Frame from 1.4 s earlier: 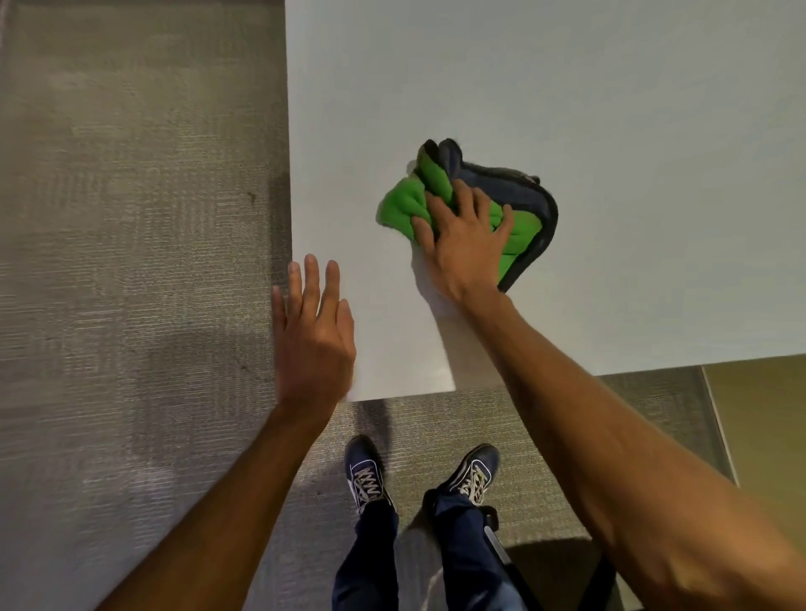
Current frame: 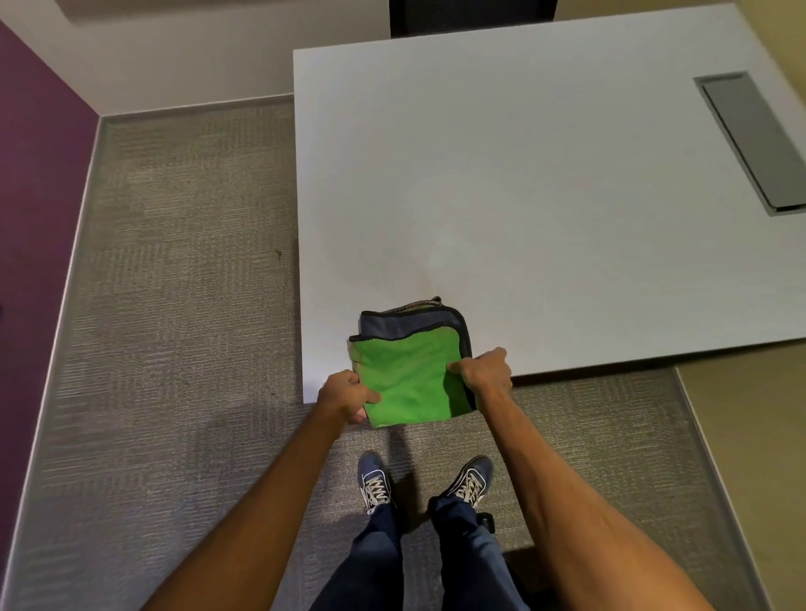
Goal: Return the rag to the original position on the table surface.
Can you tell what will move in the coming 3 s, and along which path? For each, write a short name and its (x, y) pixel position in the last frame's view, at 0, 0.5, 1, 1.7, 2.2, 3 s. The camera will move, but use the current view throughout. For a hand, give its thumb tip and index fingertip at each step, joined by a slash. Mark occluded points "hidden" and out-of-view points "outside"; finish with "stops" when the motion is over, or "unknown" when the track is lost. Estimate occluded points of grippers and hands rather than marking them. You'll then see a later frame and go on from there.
green and grey rag: (411, 364) (433, 366) (481, 363) (675, 303) outside outside
left hand: (377, 404)/(367, 392) (390, 394)/(388, 381) (441, 373)/(434, 358) (635, 313)/(642, 285) (786, 283)/(758, 260) outside
right hand: (447, 366)/(486, 361) (478, 382)/(482, 372) (523, 378)/(512, 371) (711, 319)/(741, 311) outside outside

